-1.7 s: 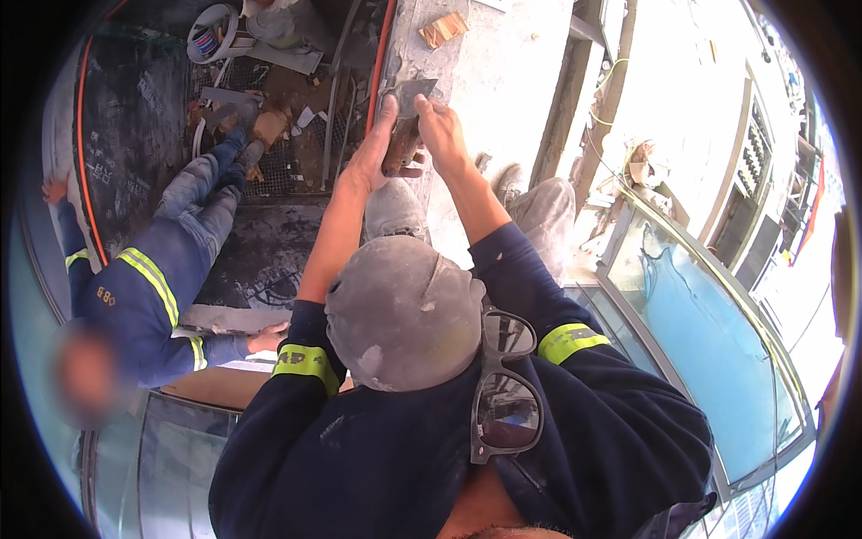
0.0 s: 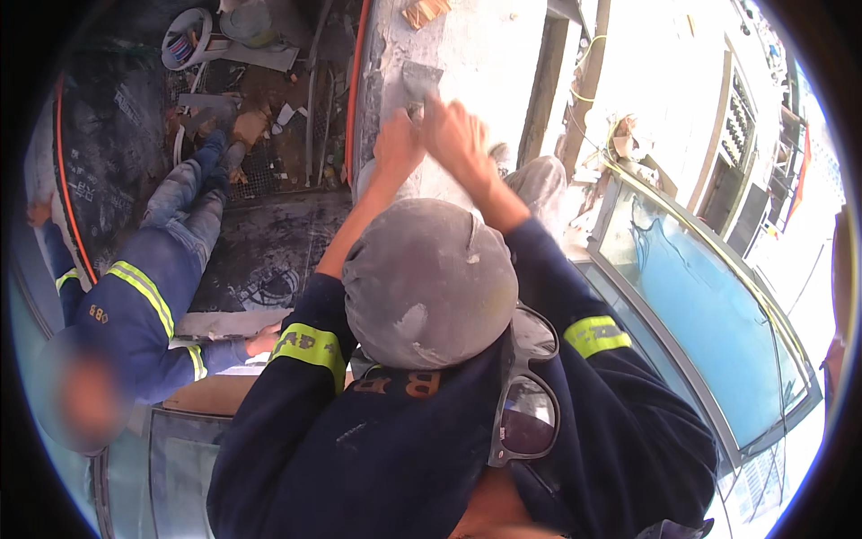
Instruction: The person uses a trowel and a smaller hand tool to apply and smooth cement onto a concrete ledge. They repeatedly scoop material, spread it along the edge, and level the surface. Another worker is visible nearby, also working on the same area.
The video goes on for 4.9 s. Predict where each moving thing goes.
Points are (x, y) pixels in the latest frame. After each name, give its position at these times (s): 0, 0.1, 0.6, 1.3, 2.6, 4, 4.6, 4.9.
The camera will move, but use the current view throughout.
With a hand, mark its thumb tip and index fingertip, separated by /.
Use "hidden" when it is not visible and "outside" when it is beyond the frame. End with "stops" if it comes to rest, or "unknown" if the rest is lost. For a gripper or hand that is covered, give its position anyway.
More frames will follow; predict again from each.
wide-blade putty knife with slim handle: (418, 97) (415, 97) (423, 91) (417, 84) (416, 87) (388, 91) (398, 89) (402, 91)
scraper trowel with thick wooden handle: (434, 108) (429, 103) (468, 75) (425, 97) (430, 101) (405, 68) (414, 102) (424, 93)
left hand: (426, 119)/(404, 121) (426, 121)/(403, 123) (423, 93)/(426, 116) (416, 99)/(405, 118) (415, 104)/(401, 124) (396, 102)/(396, 122) (397, 95)/(386, 112) (396, 89)/(408, 111)
right hand: (420, 112)/(425, 105) (418, 106)/(420, 92) (465, 85)/(467, 73) (420, 114)/(424, 101) (427, 112)/(437, 91) (406, 87)/(405, 66) (412, 103)/(412, 81) (426, 111)/(423, 89)

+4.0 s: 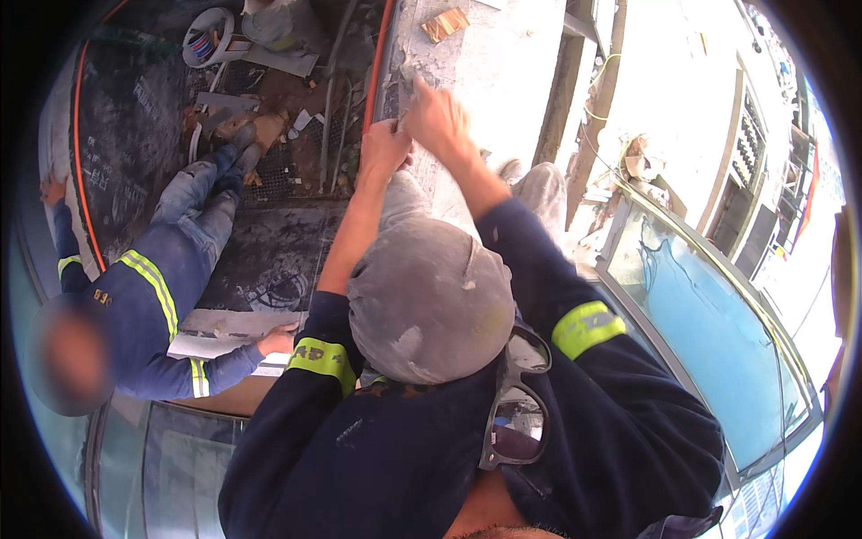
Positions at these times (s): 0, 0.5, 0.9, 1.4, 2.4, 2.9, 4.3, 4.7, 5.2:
wide-blade putty knife with slim handle: (401, 108) (411, 107) (414, 109) (367, 120) (368, 108) (373, 119) (424, 116) (422, 115) (417, 119)
scraper trowel with thick wooden handle: (418, 86) (426, 121) (436, 112) (434, 118) (527, 131) (459, 144) (443, 148) (435, 140) (441, 140)
left hand: (408, 119)/(408, 139) (409, 113)/(399, 129) (409, 106)/(419, 129) (349, 117)/(371, 129) (362, 128)/(365, 145) (367, 129)/(365, 143) (425, 128)/(403, 137) (425, 130)/(407, 150) (419, 132)/(403, 155)
right hand: (418, 105)/(418, 84) (424, 122)/(425, 99) (437, 130)/(435, 108) (439, 134)/(433, 111) (489, 143)/(496, 141) (465, 157)/(473, 152) (443, 132)/(432, 141) (430, 121)/(421, 138) (431, 108)/(426, 129)

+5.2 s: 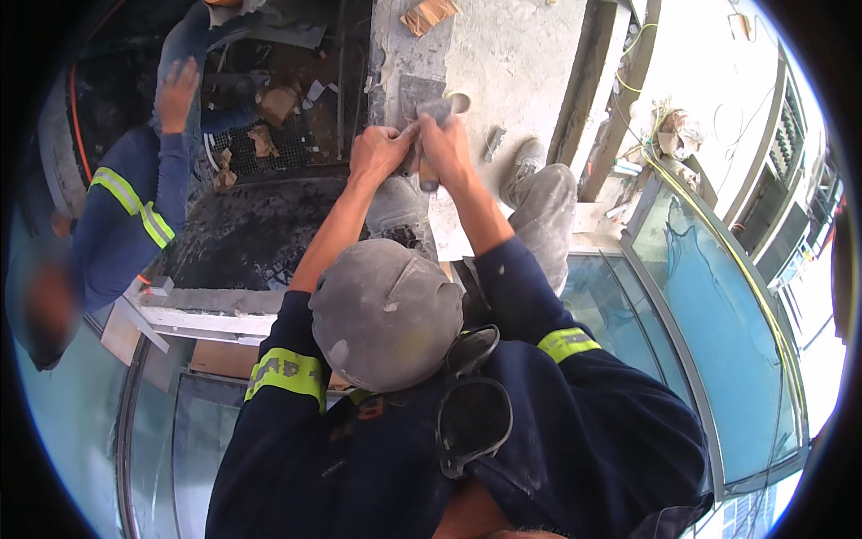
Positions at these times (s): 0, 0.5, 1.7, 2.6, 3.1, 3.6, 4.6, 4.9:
wide-blade putty knife with slim handle: (411, 113) (413, 111) (400, 110) (400, 113) (398, 110) (399, 117) (396, 123) (399, 115)
scraper trowel with thick wooden handle: (431, 141) (431, 141) (429, 108) (423, 119) (412, 125) (424, 126) (417, 117) (436, 106)
left hand: (413, 128)/(398, 150) (414, 124)/(401, 145) (416, 122)/(402, 135) (412, 125)/(403, 130) (405, 138)/(401, 137) stops
right hand: (419, 107)/(414, 131) (420, 109)/(416, 132) (423, 84)/(419, 103) (412, 91)/(408, 110) (412, 94)/(403, 117) (413, 92)/(414, 114) (406, 82)/(409, 108) (411, 85)/(430, 106)

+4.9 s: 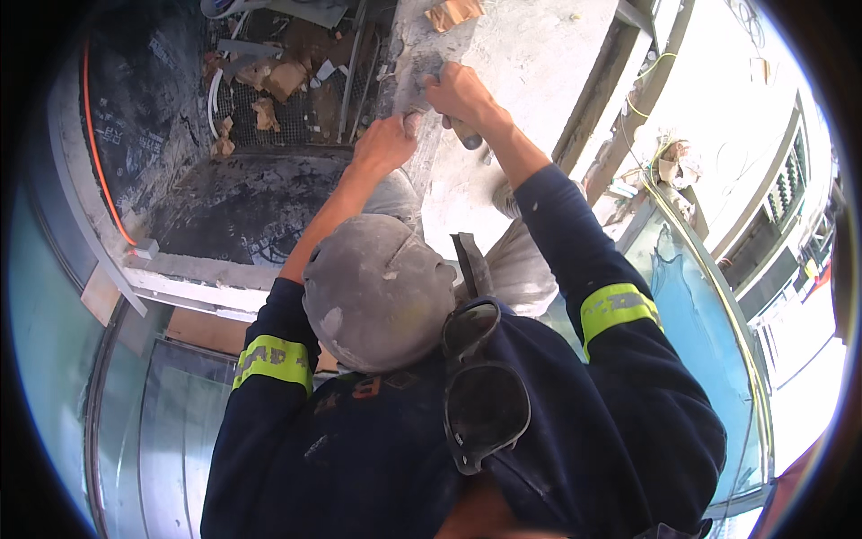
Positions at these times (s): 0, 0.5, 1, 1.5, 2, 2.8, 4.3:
wide-blade putty knife with slim handle: (408, 108) (404, 107) (407, 111) (401, 112) (400, 110) (402, 107) (422, 93)
scraper trowel with thick wooden handle: (447, 105) (430, 124) (439, 120) (429, 120) (426, 124) (429, 122) (525, 103)
right hand: (426, 81)/(441, 104) (420, 81)/(421, 108) (423, 80)/(429, 104) (412, 78)/(422, 104) (412, 85)/(420, 108) (410, 82)/(421, 104) (522, 87)/(507, 84)

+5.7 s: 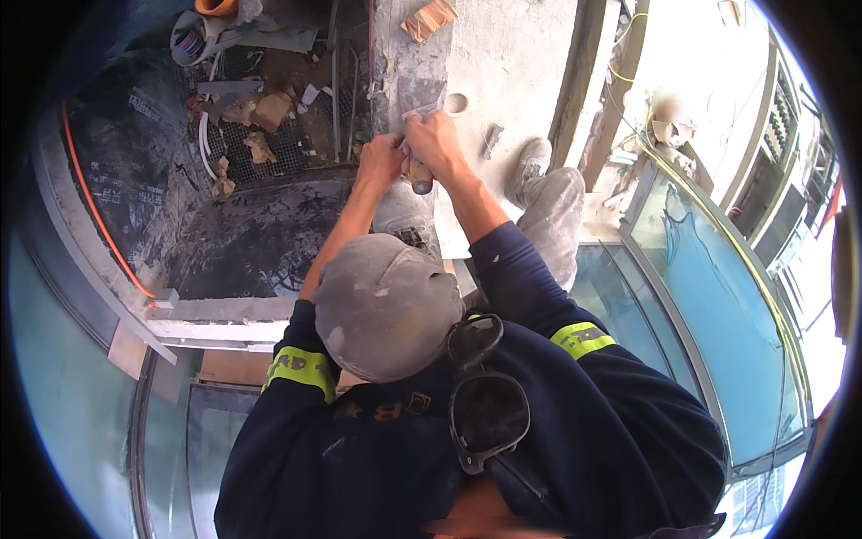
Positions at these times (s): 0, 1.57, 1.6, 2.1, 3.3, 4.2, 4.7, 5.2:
scraper trowel with thick wooden handle: (420, 146) (435, 151) (439, 143) (440, 144) (424, 137) (431, 141) (439, 131) (432, 141)
left hand: (409, 138)/(402, 152) (418, 142)/(410, 159) (420, 140)/(411, 155) (419, 132)/(408, 145) stops
right hand: (411, 115)/(408, 143) (412, 114)/(426, 130) (410, 111)/(424, 123) (422, 109)/(419, 121) (418, 101)/(414, 129) (421, 95)/(415, 111) (439, 102)/(427, 114) (432, 110)/(421, 130)

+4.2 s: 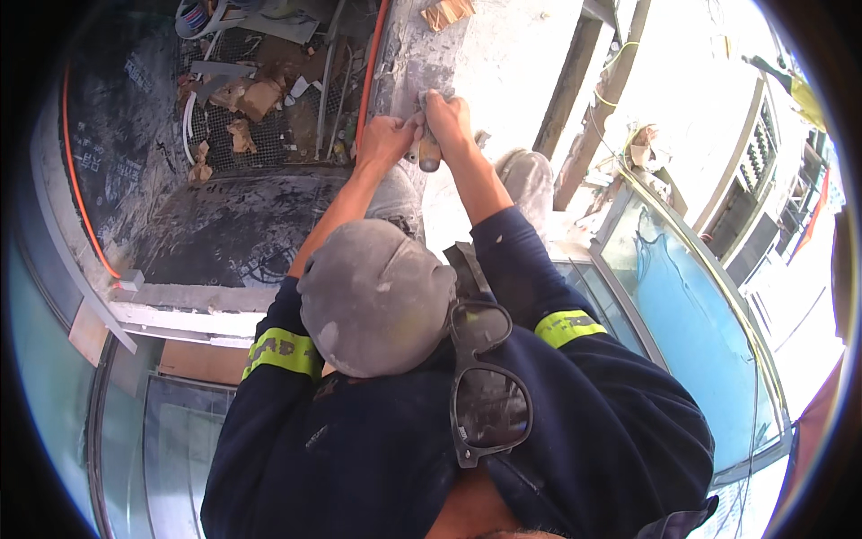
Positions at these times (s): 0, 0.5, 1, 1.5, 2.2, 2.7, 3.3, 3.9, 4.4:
scraper trowel with thick wooden handle: (428, 129) (437, 122) (429, 130) (428, 126) (434, 116) (423, 120) (430, 129) (448, 103) (427, 128)
right hand: (425, 84)/(416, 99) (440, 93)/(426, 104) (434, 99)/(420, 118) (435, 98)/(421, 119) (438, 76)/(424, 98) (440, 76)/(424, 87) (436, 90)/(420, 106) (440, 76)/(442, 92) (419, 99)/(416, 112)

